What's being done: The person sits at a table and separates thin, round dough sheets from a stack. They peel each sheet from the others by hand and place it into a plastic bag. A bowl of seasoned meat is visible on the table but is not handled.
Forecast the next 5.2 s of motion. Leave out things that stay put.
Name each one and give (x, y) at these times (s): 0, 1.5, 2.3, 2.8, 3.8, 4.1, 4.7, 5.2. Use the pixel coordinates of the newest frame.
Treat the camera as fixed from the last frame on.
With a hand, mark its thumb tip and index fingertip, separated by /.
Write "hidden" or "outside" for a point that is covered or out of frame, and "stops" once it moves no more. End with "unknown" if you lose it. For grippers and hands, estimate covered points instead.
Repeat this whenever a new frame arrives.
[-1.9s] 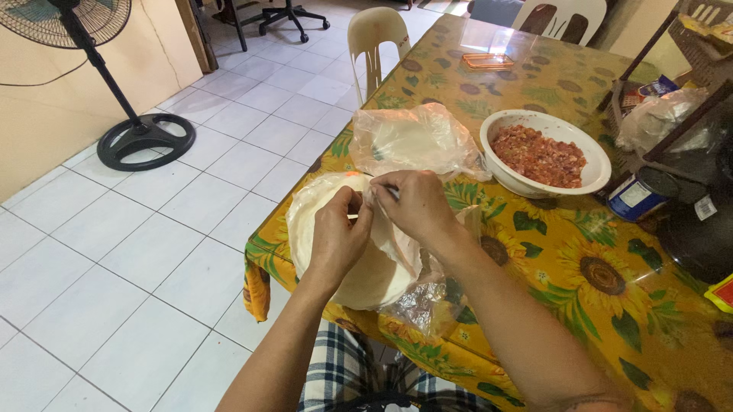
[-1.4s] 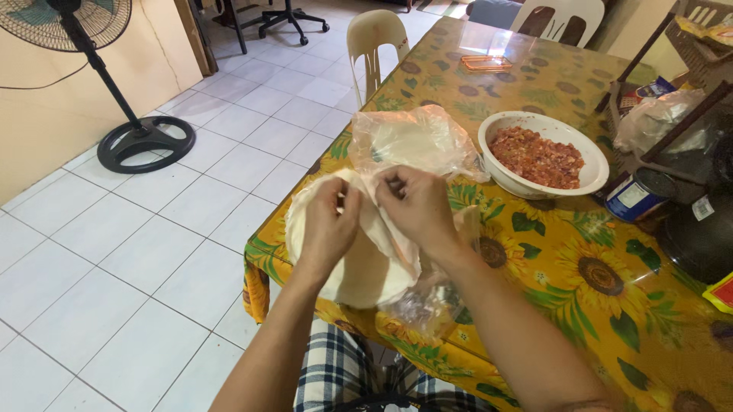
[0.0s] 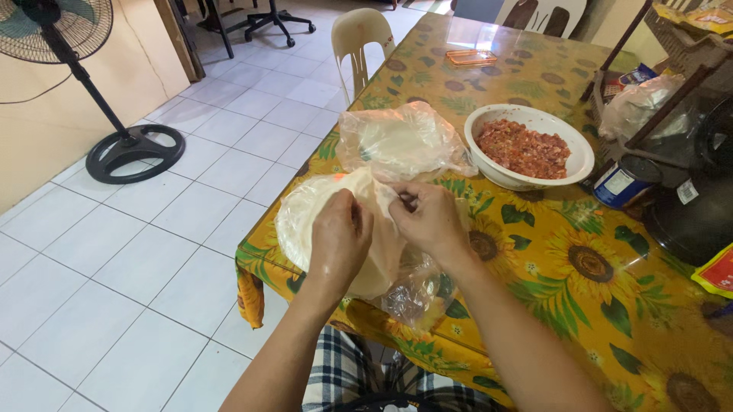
left hand: (365, 207)/(354, 213) (357, 175)/(358, 180) (328, 186)/(323, 196) (348, 179)/(341, 181) (324, 204)/(324, 200) (336, 170)/(323, 185) (372, 183)/(358, 184) (369, 190)/(358, 193)
right hand: (389, 201)/(386, 184) (365, 182)/(373, 171) (377, 174)/(375, 178) (383, 178)/(386, 181) (369, 175)/(371, 175) (346, 167)/(352, 170) (386, 193)/(392, 195) (378, 183)/(377, 175)

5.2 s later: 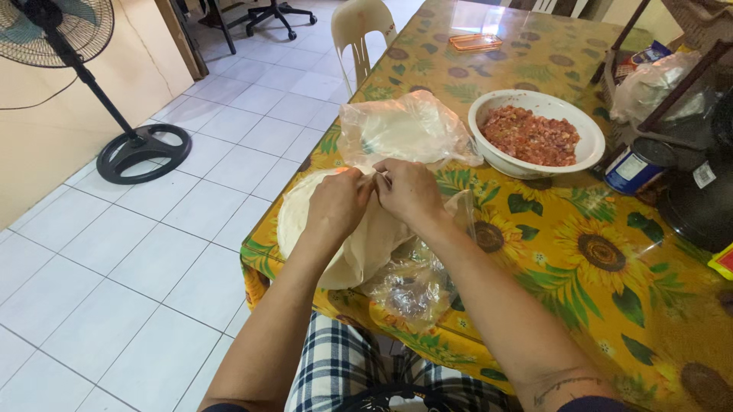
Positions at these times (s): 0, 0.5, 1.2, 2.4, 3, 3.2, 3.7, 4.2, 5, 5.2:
stack of round dough sheets: (347, 240) (344, 244) (344, 237) (338, 236) (321, 223) (316, 223) (314, 224) (306, 188) (313, 175) (309, 180)
single thin dough sheet: (386, 232) (383, 236) (384, 228) (381, 220) (369, 210) (367, 210) (361, 218) (347, 197) (361, 185) (359, 188)
left hand: (370, 184)/(359, 187) (368, 180)/(364, 184) (354, 181)/(361, 173) (336, 172)/(333, 176) (287, 174)/(286, 178) (284, 176)/(284, 184) (312, 188)/(318, 187) (314, 195)/(330, 195) (302, 178)/(331, 164) (289, 176)/(324, 163)
right hand: (379, 177)/(378, 168) (373, 175)/(372, 174) (377, 177)/(380, 176) (381, 177)/(385, 182) (382, 170)/(383, 173) (379, 170)/(377, 172) (363, 212)/(356, 208) (361, 166)/(348, 168) (369, 170)/(352, 170) (370, 164)/(347, 162)

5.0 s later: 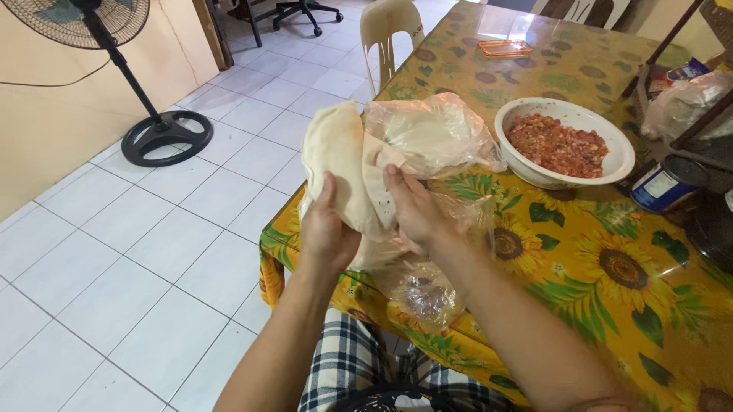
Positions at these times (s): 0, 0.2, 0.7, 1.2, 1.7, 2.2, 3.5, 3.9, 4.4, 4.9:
stack of round dough sheets: (338, 169) (334, 174) (326, 187) (332, 205) (376, 252) (359, 237) (385, 236) (383, 232) (386, 226) (386, 223)
single thin dough sheet: (384, 183) (382, 185) (386, 189) (391, 175) (398, 199) (360, 177) (328, 216) (327, 211) (321, 210) (301, 207)
left hand: (327, 172)/(356, 160) (314, 168)/(349, 158) (292, 174)/(322, 165) (298, 206)/(314, 198) (386, 188)/(381, 172) (335, 164)/(332, 167) (366, 168)/(353, 173) (344, 165)/(337, 174) (320, 161)/(317, 174) (278, 161)/(278, 172)
right hand: (393, 168)/(376, 167) (395, 163)/(371, 159) (412, 158)/(381, 160) (404, 129)/(376, 143) (386, 157)/(376, 168) (403, 187)/(395, 190) (392, 181)/(384, 171) (403, 185)/(396, 177) (416, 183)/(412, 177) (419, 184)/(416, 179)

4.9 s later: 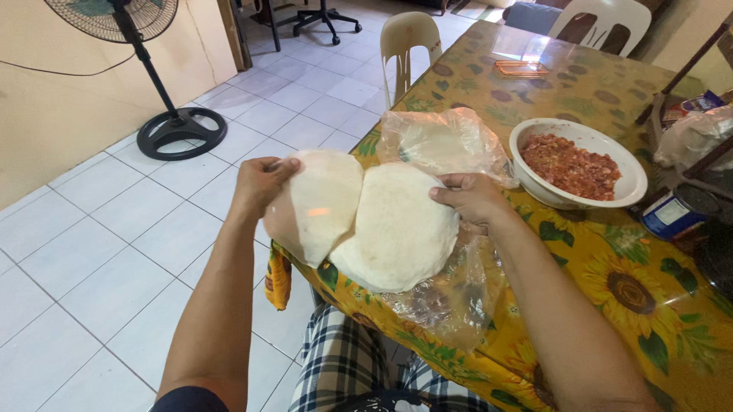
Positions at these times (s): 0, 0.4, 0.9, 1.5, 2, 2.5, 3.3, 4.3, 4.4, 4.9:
stack of round dough sheets: (397, 228) (396, 229) (387, 239) stops
single thin dough sheet: (315, 206) (278, 179) (379, 115) (544, 130) (526, 119) (570, 120) (464, 105) (450, 114) (447, 118) (452, 143)
left hand: (297, 160)/(295, 171) (259, 123)/(246, 131) (397, 71)/(386, 69) (461, 110)/(458, 118) (429, 108)/(428, 115) (416, 155)/(414, 156) (409, 128)/(439, 97) (404, 170)/(419, 169) (413, 171)/(423, 165) (368, 190)/(363, 180)
right hand: (432, 193)/(429, 188) (433, 195)/(434, 184) (456, 154)/(465, 117) (535, 108)/(532, 91) (541, 82)/(540, 79) (573, 88)/(543, 86) (445, 118)/(438, 105) (466, 180)/(469, 176) (455, 159)/(450, 148) (449, 200)/(446, 194)

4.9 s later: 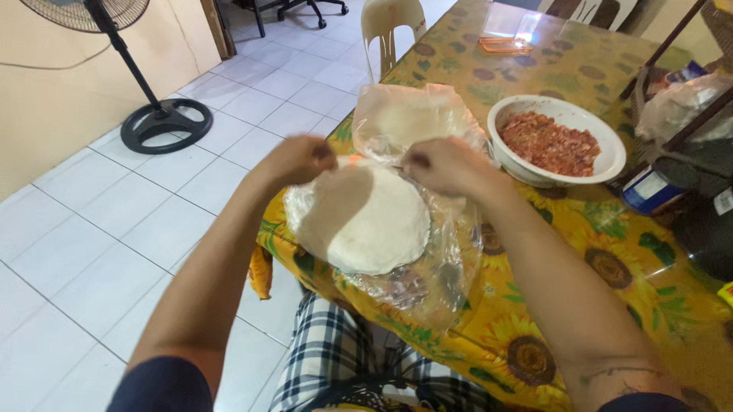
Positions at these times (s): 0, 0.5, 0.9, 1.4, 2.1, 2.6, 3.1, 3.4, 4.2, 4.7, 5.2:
stack of round dough sheets: (366, 220) (360, 221) (355, 197) (377, 204) (368, 201) (350, 204) (359, 220) (364, 223) (343, 226) (339, 221) (338, 222)
left hand: (337, 169)/(332, 160) (344, 187)/(332, 177) (336, 138)/(345, 136) (337, 197)/(348, 174) (324, 157)/(336, 152) (365, 149)/(361, 138) (354, 173)/(370, 160) (361, 181)/(373, 167) (388, 196)/(384, 214) (388, 208)/(382, 221) (379, 208)/(365, 217)
right hand: (416, 172)/(415, 167) (379, 221)/(388, 161) (398, 181)/(385, 160) (412, 147)/(408, 144) (402, 182)/(393, 161) (396, 161)/(373, 169) (419, 163)/(396, 173) (416, 173)/(405, 172) (399, 196)/(396, 198) (406, 197)/(406, 205) (394, 208)/(395, 188)

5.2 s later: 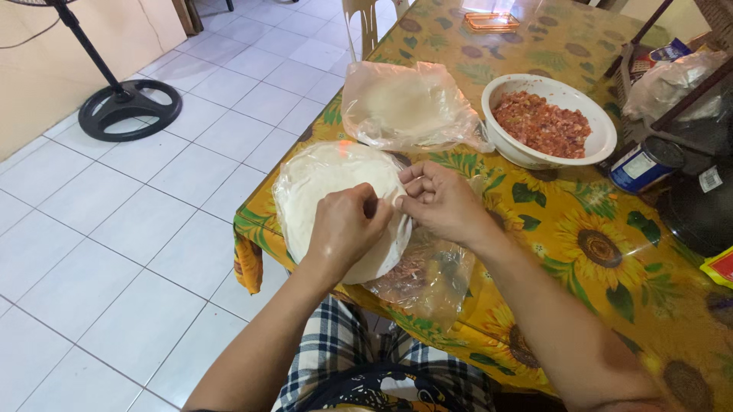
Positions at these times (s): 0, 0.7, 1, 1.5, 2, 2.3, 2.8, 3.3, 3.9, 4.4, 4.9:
left hand: (387, 202)/(371, 211) (392, 193)/(376, 196) (391, 191)/(373, 195) (386, 188)/(377, 196) (388, 187)/(371, 197) (372, 181)/(360, 194) (366, 176)/(354, 190) (383, 198)/(365, 207) (384, 199)/(367, 199) (381, 189)/(369, 187) (365, 181)/(358, 182)
right hand: (400, 202)/(401, 181) (395, 193)/(392, 176) (396, 191)/(391, 177) (401, 195)/(395, 178) (391, 187)/(385, 183) (402, 187)/(394, 180) (399, 175)/(393, 170) (382, 199)/(377, 179) (393, 194)/(390, 170) (394, 198)/(387, 178) (399, 191)/(393, 174)

